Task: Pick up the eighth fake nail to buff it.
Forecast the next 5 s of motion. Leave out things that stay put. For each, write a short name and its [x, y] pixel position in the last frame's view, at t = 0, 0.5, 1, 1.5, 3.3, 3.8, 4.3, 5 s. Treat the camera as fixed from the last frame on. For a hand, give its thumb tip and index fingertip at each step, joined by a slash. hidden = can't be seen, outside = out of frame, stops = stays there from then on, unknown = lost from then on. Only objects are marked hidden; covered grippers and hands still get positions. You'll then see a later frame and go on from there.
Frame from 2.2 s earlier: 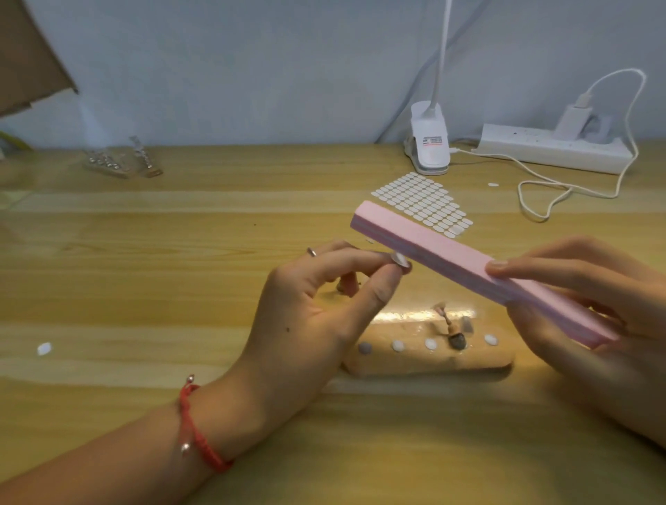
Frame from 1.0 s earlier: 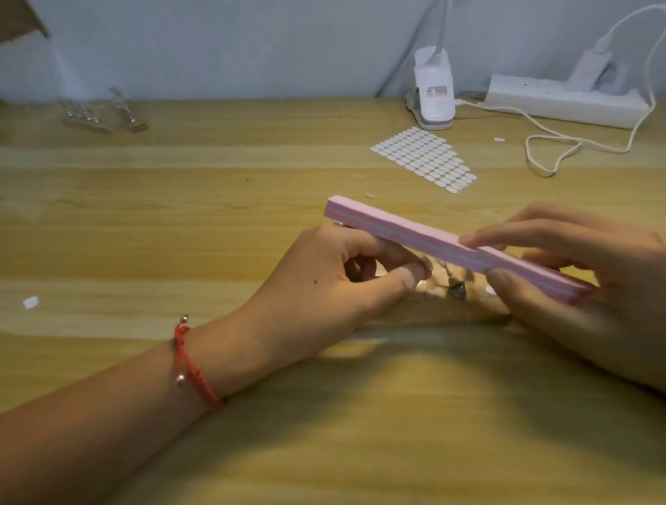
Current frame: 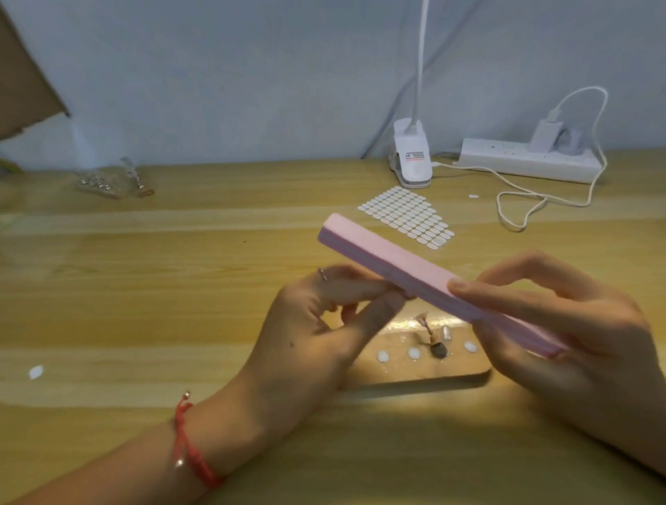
pink nail buffer block: hidden [441, 283] [454, 277] [440, 282] hidden hidden [403, 268] [455, 198]

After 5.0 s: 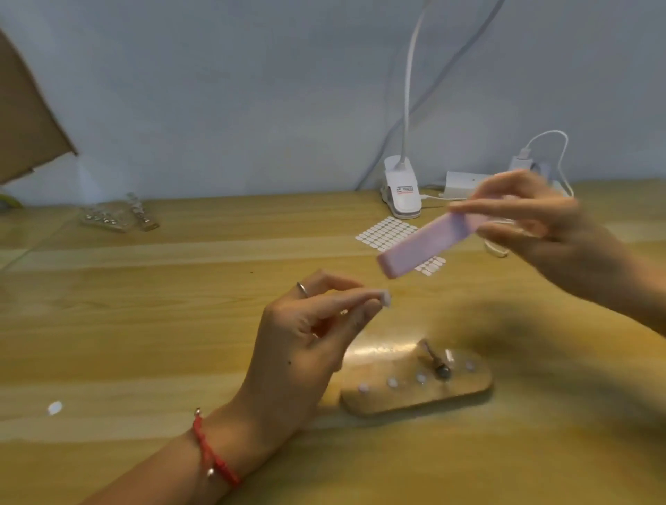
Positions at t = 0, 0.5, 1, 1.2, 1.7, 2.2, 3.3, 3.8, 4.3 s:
pink nail buffer block: [447, 233] [517, 247] [512, 253] [511, 255] [507, 258] [505, 257] [500, 259] [497, 262] [496, 264]
fake nail on silver holder: [384, 299] [410, 329] [442, 363] [441, 369] [430, 372] [409, 383] stops
fake nail on copper holder: [430, 351] [430, 351] [430, 351] [430, 351] [430, 351] [430, 351] [440, 358] [463, 379] [463, 382]
left hand: [377, 305]/[390, 297] [415, 341]/[412, 327] [452, 387]/[454, 355] [456, 396]/[452, 370] [457, 413]/[429, 371] [456, 415]/[424, 363] [469, 380]/[441, 362] [481, 434]/[464, 396] [462, 422]/[472, 391]
right hand: [477, 232]/[448, 206] [554, 288]/[530, 242] [538, 294]/[530, 245] [538, 294]/[529, 245] [536, 298]/[521, 250] [536, 295]/[521, 249] [535, 296]/[520, 251] [532, 299]/[520, 253] [535, 301]/[519, 255]

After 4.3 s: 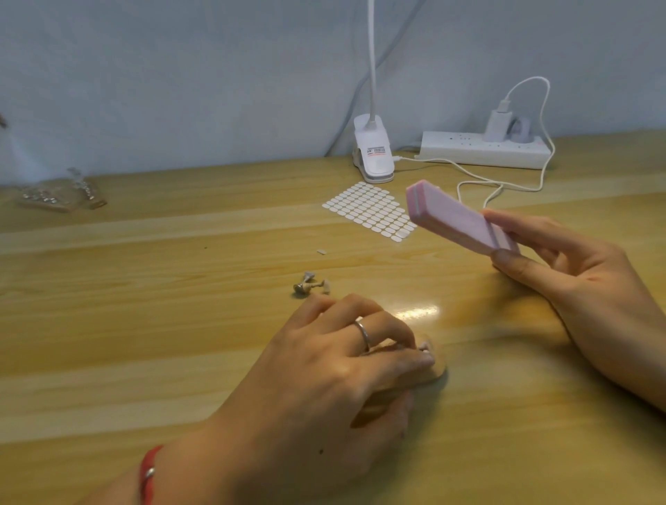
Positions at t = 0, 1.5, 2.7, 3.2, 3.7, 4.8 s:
pink nail buffer block: [462, 222] [376, 296] [354, 326] [358, 321] [364, 310] [390, 260]
fake nail on copper holder: [426, 352] hidden [349, 279] [350, 280] [349, 280] hidden
left hand: [420, 396]/[433, 361] [346, 322]/[360, 280] [371, 311]/[356, 272] [370, 307]/[361, 270] [369, 304]/[366, 274] [354, 316]/[371, 309]
right hand: [504, 260]/[487, 210] [431, 266]/[397, 241] [415, 284]/[375, 268] [417, 283]/[377, 258] [413, 282]/[382, 267] [428, 255]/[402, 229]

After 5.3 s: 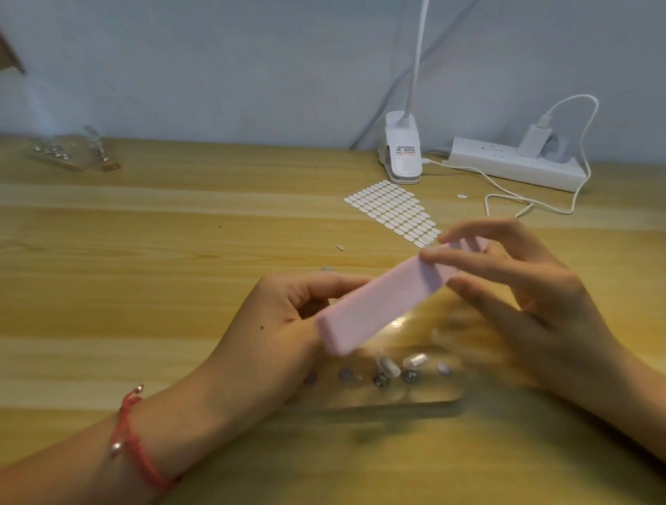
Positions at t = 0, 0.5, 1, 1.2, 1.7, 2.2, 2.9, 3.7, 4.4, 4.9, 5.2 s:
pink nail buffer block: [404, 291] [386, 313] [368, 342] [361, 345] [365, 340] [395, 285] [352, 347] [352, 346] [368, 323] [384, 291] [376, 310]
left hand: [402, 325]/[408, 286] [413, 330]/[406, 285] [407, 328]/[405, 282] [408, 335]/[408, 274] [407, 334]/[406, 294] [400, 320]/[401, 294] [283, 411]/[400, 309] [410, 350]/[407, 287] [402, 354]/[409, 305] [400, 326]/[403, 293] [406, 340]/[402, 281]
right hand: [450, 282]/[421, 256] [439, 294]/[407, 272] [433, 306]/[396, 279] [430, 304]/[398, 275] [434, 304]/[402, 270] [443, 289]/[420, 253] [426, 313]/[393, 279] [427, 315]/[394, 280] [429, 310]/[397, 276] [437, 297]/[411, 258] [433, 303]/[405, 269]

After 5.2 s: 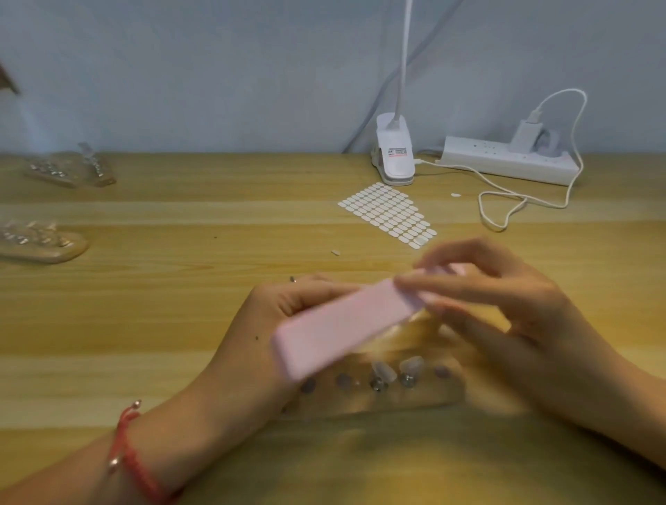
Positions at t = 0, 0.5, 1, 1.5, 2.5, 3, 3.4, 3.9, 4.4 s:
pink nail buffer block: [370, 314] [369, 306] [376, 296] [375, 299] [380, 299] [374, 317] [369, 321] [380, 304] [433, 241]
left hand: [400, 344]/[394, 285] [389, 323]/[396, 297] [375, 323]/[388, 291] [391, 341]/[393, 308] [397, 334]/[394, 291] [404, 356]/[400, 292] [410, 353]/[398, 291] [405, 349]/[394, 288] [376, 298]/[390, 286]
right hand: [426, 305]/[397, 272] [428, 300]/[397, 264] [430, 297]/[400, 261] [430, 297]/[399, 262] [456, 283]/[412, 263] [449, 285]/[414, 268] [442, 291]/[413, 267] [442, 289]/[417, 259] [476, 246]/[466, 214]

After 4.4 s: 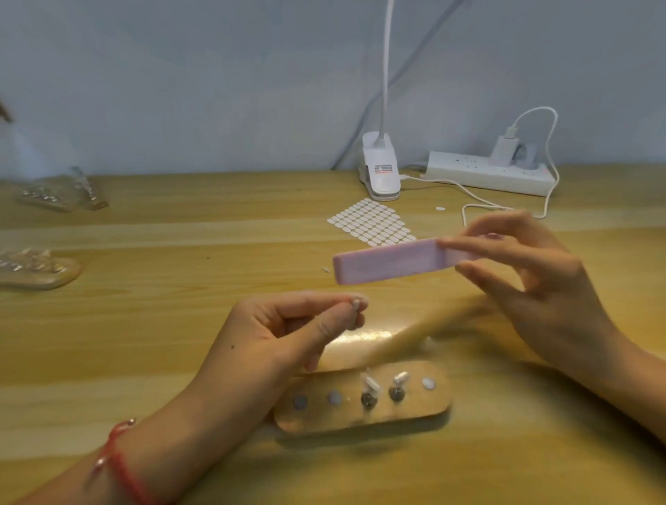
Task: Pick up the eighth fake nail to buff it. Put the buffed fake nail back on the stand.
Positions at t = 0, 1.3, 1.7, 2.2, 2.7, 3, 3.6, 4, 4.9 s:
pink nail buffer block: [416, 258] [358, 311] [394, 278] [385, 300] stops
fake nail on copper holder: [357, 305] hidden [334, 281] [357, 299] [424, 330] [427, 381] hidden hidden [424, 386]
fake nail on silver holder: [399, 386] [399, 386] [399, 386] [399, 386] [399, 386] [399, 386] [397, 389] [401, 388] [362, 311]
left hand: [361, 318]/[375, 305] [372, 326]/[368, 298] [330, 290]/[341, 266] [356, 325]/[362, 303] [330, 299]/[334, 268] [332, 302]/[338, 277] [337, 307]/[342, 287] [337, 312]/[345, 293] [377, 357]/[356, 324]
right hand: [457, 262]/[445, 233] [422, 307]/[386, 288] [446, 291]/[419, 280] [375, 310]/[343, 278] [447, 339]/[412, 304] [433, 390]/[403, 355] [393, 391]/[369, 332] [398, 393]/[369, 341] [367, 337]/[357, 298]

